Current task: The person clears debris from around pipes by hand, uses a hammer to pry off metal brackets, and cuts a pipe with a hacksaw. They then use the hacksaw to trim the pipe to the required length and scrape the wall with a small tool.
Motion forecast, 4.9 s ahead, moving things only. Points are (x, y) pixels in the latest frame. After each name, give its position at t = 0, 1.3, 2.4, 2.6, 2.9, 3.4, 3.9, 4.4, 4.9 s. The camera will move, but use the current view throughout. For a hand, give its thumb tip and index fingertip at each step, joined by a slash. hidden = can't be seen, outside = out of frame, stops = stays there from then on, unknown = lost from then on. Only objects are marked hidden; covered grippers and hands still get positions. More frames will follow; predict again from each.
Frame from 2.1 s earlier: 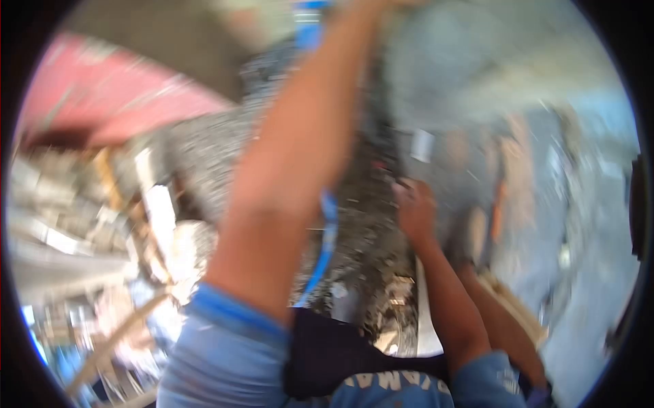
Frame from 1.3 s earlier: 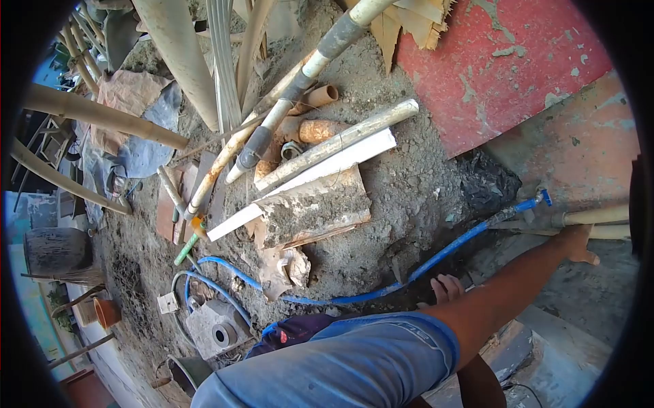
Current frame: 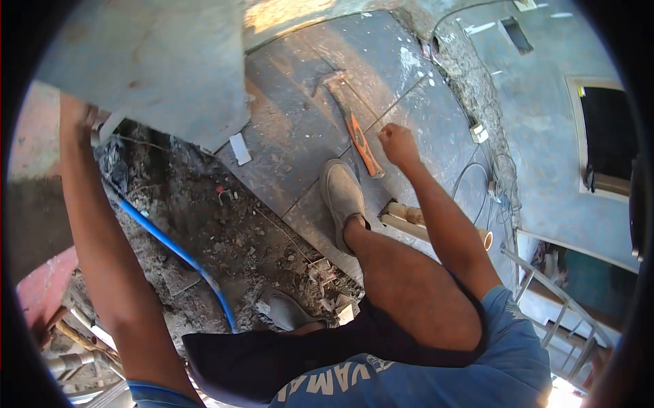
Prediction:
orange hacksaw blade: hidden (188, 206) (176, 178) (175, 176) (174, 171) (176, 168) (185, 171) (184, 169) (180, 169)
left hand: (92, 59)/(96, 48) (94, 44)/(91, 27) (74, 52)/(82, 32) unknown
right hand: (373, 137)/(378, 136) (163, 166)/(162, 160) (151, 128)/(155, 112) unknown

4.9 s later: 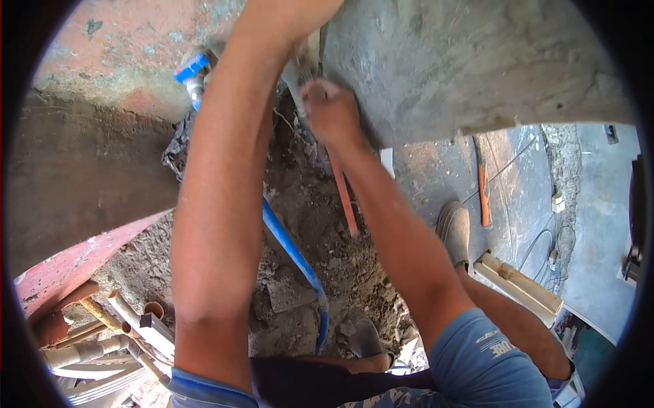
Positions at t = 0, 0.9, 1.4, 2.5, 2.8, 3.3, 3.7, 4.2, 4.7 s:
orange hacksaw blade: (336, 168) (337, 166) (330, 163) (335, 163) (334, 162) (332, 157) (328, 162) (332, 156) (339, 173)
right hand: (310, 88)/(299, 98) (307, 82)/(299, 91) (307, 77)/(298, 86) (306, 74)/(297, 91) (307, 74)/(295, 90) (300, 70)/(299, 83) (303, 72)/(294, 87) (305, 72)/(295, 84) (308, 75)/(309, 71)

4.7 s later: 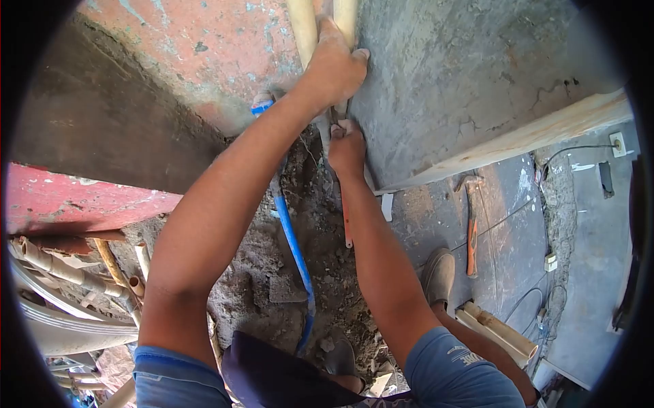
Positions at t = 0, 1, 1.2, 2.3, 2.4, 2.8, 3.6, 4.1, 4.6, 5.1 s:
orange hacksaw blade: (344, 204) (345, 191) (345, 194) (349, 197) (346, 194) (345, 189) (347, 172) (346, 157) (351, 150) (345, 162)
left hand: (364, 49)/(345, 35) (364, 55)/(346, 34) (362, 53)/(341, 30) (341, 176)/(358, 193) (341, 177)/(357, 197) (345, 181)/(356, 196) (348, 165)/(359, 172) (351, 161)/(363, 168) (360, 155)/(369, 159) (350, 168)/(360, 181)
right hand: (335, 127)/(337, 124) (333, 128)/(326, 133) (334, 132)/(329, 138) (333, 129)/(329, 133) (333, 134)/(329, 139) (336, 135)/(329, 139) (349, 101)/(336, 73) (335, 78)/(344, 72) (333, 78)/(341, 76) (333, 78)/(336, 75)

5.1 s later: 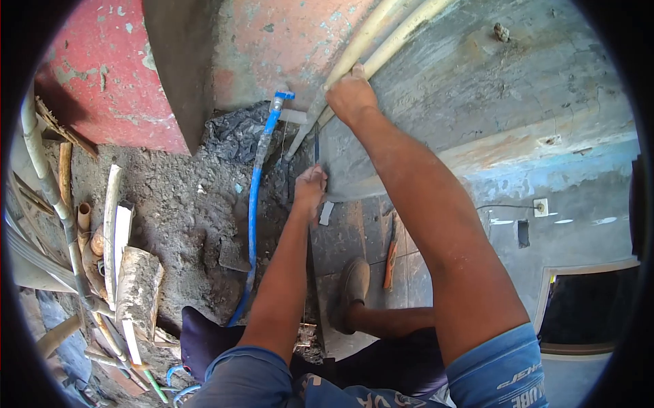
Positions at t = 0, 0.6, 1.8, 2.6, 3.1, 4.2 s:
orange hacksaw blade: (316, 161) (323, 177) (312, 213) (280, 224) (254, 263) (301, 233)
blue hose: (252, 219) (252, 219) (252, 219) (254, 261) (244, 168) (204, 202)
left hand: (318, 167)/(323, 179) (325, 178)/(329, 185) (295, 235)/(275, 227) (254, 335)/(236, 327) (261, 167)/(236, 157) (260, 156)/(242, 158)
right hand: (340, 98)/(340, 97) (340, 97)/(342, 96) (305, 196)/(293, 191) (254, 213)/(248, 214) (227, 211)/(228, 217) (287, 212)/(280, 221)

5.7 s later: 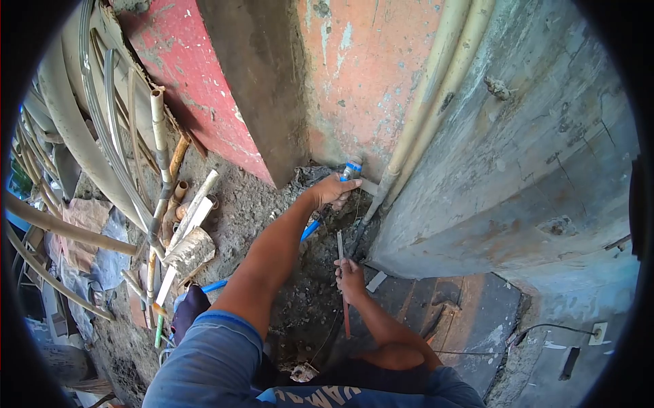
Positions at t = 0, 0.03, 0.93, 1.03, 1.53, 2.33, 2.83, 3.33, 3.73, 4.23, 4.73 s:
orange hacksaw blade: (343, 284) (344, 284) (345, 282) (342, 280) (344, 288) (341, 288) (350, 266) (366, 235) (351, 248) (356, 240) (350, 245)
blue hose: (308, 232) (307, 230) (134, 229) (99, 222) (168, 228) (166, 212) stops
left hand: (361, 181)/(348, 193) (360, 180)/(347, 190) (173, 124)/(165, 126) (112, 101)/(103, 105) (165, 199)/(156, 180) (374, 196)/(375, 190) (367, 186)/(368, 181) (371, 189)/(374, 184) (390, 193)/(388, 185) (398, 179)/(402, 164) (395, 178)/(401, 165)
right hand: (343, 259)/(335, 263) (343, 259)/(335, 263) (343, 258)/(334, 261) (340, 257)/(332, 261) (342, 266)/(337, 263) (342, 266)/(339, 260) (357, 246)/(355, 241) (362, 235)/(367, 233) (374, 225)/(379, 219) (375, 219)/(385, 213) (367, 225)/(379, 219)

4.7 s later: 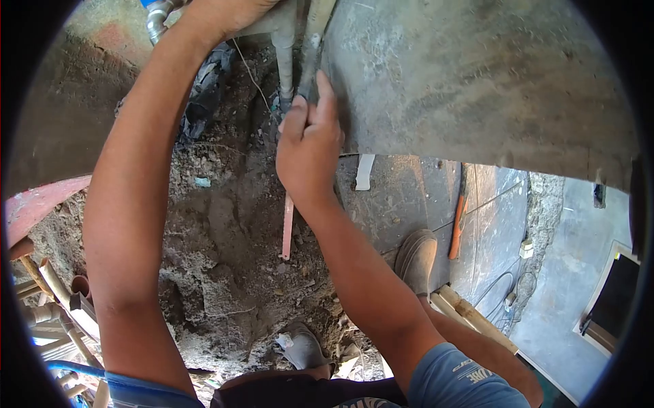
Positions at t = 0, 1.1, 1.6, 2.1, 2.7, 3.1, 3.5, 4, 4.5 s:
orange hacksaw blade: (295, 158) (309, 144) (305, 141) (313, 135) (307, 131) (302, 139) (311, 146) (316, 139) (317, 143)
right hand: (303, 99)/(318, 75) (303, 66)/(291, 70) (306, 62)/(290, 66) (307, 43)/(292, 54) (306, 49)/(300, 63) (300, 48)/(289, 65) (309, 41)/(297, 55) (305, 46)/(292, 61) (304, 47)/(291, 63)

